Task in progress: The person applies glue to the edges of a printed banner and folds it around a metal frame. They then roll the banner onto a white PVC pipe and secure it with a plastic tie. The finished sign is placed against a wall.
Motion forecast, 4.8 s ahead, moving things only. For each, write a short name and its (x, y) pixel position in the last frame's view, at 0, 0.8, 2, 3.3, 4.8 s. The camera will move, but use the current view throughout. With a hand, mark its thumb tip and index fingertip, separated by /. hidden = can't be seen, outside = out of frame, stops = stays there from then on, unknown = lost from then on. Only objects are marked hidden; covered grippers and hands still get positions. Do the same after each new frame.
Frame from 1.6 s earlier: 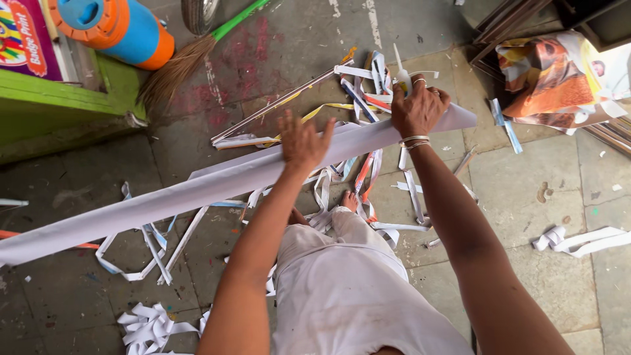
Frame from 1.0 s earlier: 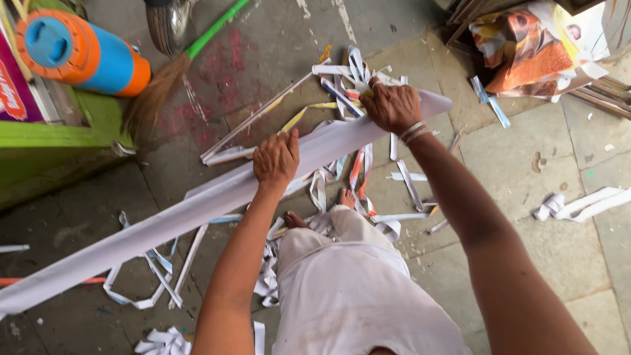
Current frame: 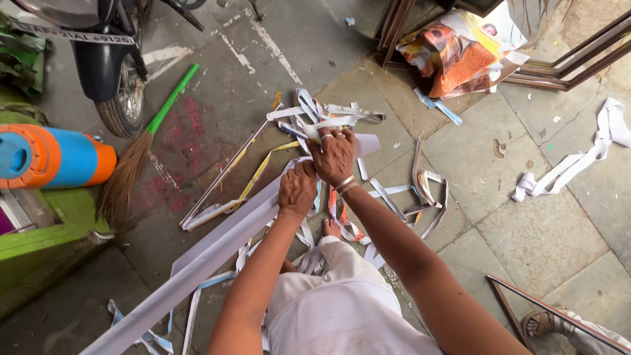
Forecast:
white printed banner on metal frame: (232, 237) outside outside outside outside
small white glue bottle with nozzle: (314, 134) (327, 158) hidden outside hidden
left hand: (308, 170)/(306, 169) (147, 308)/(123, 294) outside outside outside
right hand: (305, 137)/(316, 125) (324, 167)/(316, 165) (136, 270)/(137, 261) outside (438, 222)/(432, 231)

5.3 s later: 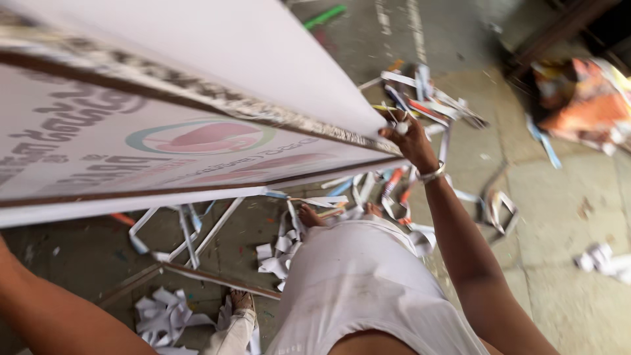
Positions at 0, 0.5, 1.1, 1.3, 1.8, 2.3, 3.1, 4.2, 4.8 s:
white printed banner on metal frame: (197, 123) (194, 135) (320, 157) (321, 154) (319, 154) (300, 158) (331, 151) stops
small white glue bottle with nozzle: (400, 126) (366, 99) (333, 149) (353, 147) (373, 154) (309, 153) (447, 131) (367, 126) (366, 148)
right hand: (381, 132)/(384, 110) (339, 105)/(349, 93) (321, 153)/(331, 143) (333, 150)/(343, 145) (372, 164)/(376, 148) (307, 158)/(305, 148) (437, 136)/(443, 126) (353, 131)/(363, 118) (363, 150)/(361, 130)

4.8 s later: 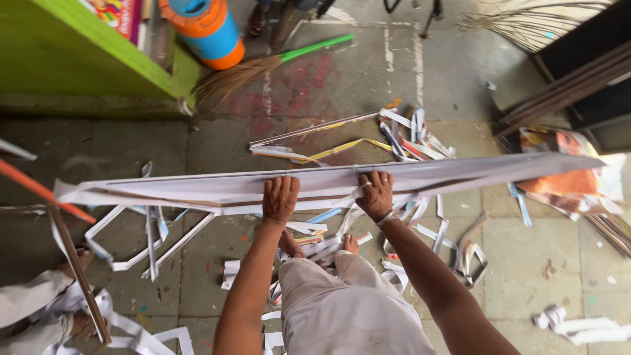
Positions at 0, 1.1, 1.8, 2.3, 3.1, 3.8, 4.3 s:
white printed banner on metal frame: (325, 185) (337, 194) (344, 197) (344, 196) (339, 202) (326, 206) (327, 203)
small white glue bottle with nozzle: (359, 192) (356, 208) (352, 162) (352, 177) (352, 185) (358, 188) (350, 187)
left hand: (294, 183)/(293, 185) (337, 171)/(324, 183) (335, 173)/(325, 184) (334, 172)/(324, 174) (336, 178)/(323, 183) (284, 177)/(263, 168) (313, 171)/(292, 165)
right hand: (356, 193)/(357, 174) (354, 209)/(355, 190) (353, 165)/(356, 158) (349, 173)/(352, 165) (348, 185)/(354, 172) (353, 180)/(358, 175) (346, 185)/(352, 178)

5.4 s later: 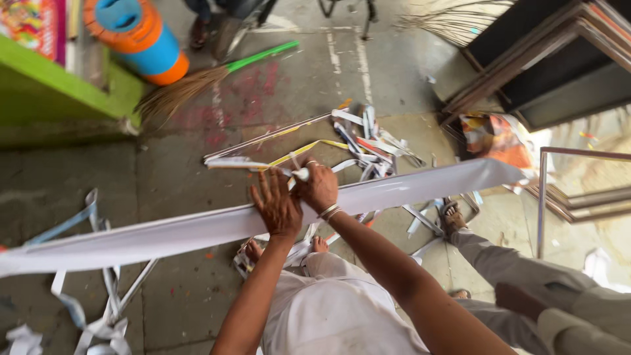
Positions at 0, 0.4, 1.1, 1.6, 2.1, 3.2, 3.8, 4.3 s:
white printed banner on metal frame: (266, 217) (270, 218) (262, 223) (212, 228) (190, 231) (197, 226) (215, 219) (209, 217)
small white glue bottle with nozzle: (303, 175) (314, 168) (222, 194) (236, 174) (92, 239) (144, 223) (150, 200) (128, 187)
left hand: (295, 188)/(277, 170) (199, 210)/(174, 194) (187, 266)/(150, 211) (38, 248)/(44, 239) (49, 230)/(45, 226) (46, 224)/(42, 222) (107, 221)/(105, 228) (114, 233)/(108, 234)
right hand: (293, 172)/(304, 166) (302, 163)/(312, 158) (213, 189)/(221, 180) (229, 181)/(233, 173) (91, 247)/(91, 235) (143, 227)/(137, 220) (145, 212)/(156, 200) (124, 198)/(137, 182)

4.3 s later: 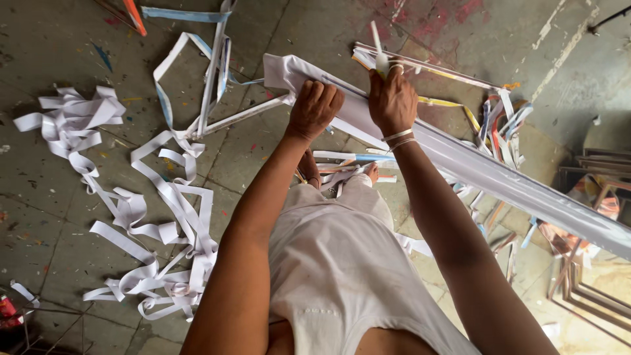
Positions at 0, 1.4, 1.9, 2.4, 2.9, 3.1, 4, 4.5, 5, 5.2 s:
white printed banner on metal frame: (444, 153) (462, 174) (461, 174) (463, 176) (434, 156) (436, 159) (428, 170) (429, 174) (449, 174) (463, 181)
small white glue bottle with nozzle: (382, 63) (362, 89) (358, 90) (355, 87) (384, 73) (379, 78) (329, 93) (326, 97) (383, 111) (441, 160)
left hand: (336, 97)/(333, 95) (336, 66)/(310, 60) (346, 73)/(327, 76) (347, 86)/(338, 87) (333, 68)/(323, 56) (304, 66)/(280, 64) (280, 89)/(278, 75) (286, 98)/(279, 77) (293, 104)/(280, 93) (283, 94)/(273, 81)
right hand: (371, 72)/(390, 64) (355, 88)/(367, 85) (351, 91)/(361, 88) (348, 98)/(354, 90) (370, 81)/(385, 66) (367, 82)/(381, 71) (319, 92)/(325, 84) (315, 102)/(321, 92) (378, 117)/(385, 112) (434, 162)/(445, 154)

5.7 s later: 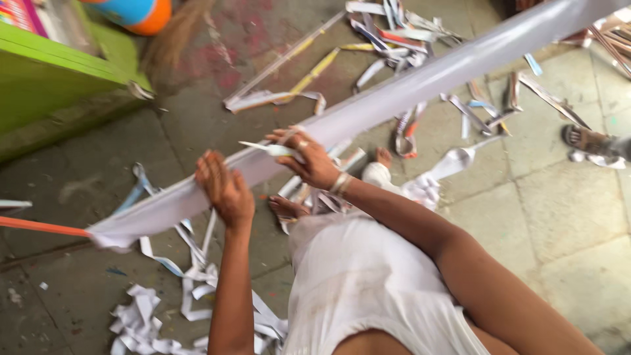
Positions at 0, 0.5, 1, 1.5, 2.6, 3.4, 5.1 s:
white printed banner on metal frame: (345, 123) (379, 103) (359, 105) (366, 97) (383, 83) (384, 90) (383, 75)
small white glue bottle with nozzle: (282, 152) (464, 54) (549, 45) (485, 32) outside (571, 6) hidden
left hand: (241, 172)/(215, 155) (392, 118)/(376, 76) (417, 50)/(410, 54) (407, 40)/(399, 50) (403, 40)/(394, 50) (406, 46)/(398, 56) (451, 34)/(451, 40)
right hand: (281, 162)/(279, 141) (451, 48)/(463, 36) (542, 42)/(545, 29) (467, 31)/(474, 16) outside (556, 4)/outside unknown

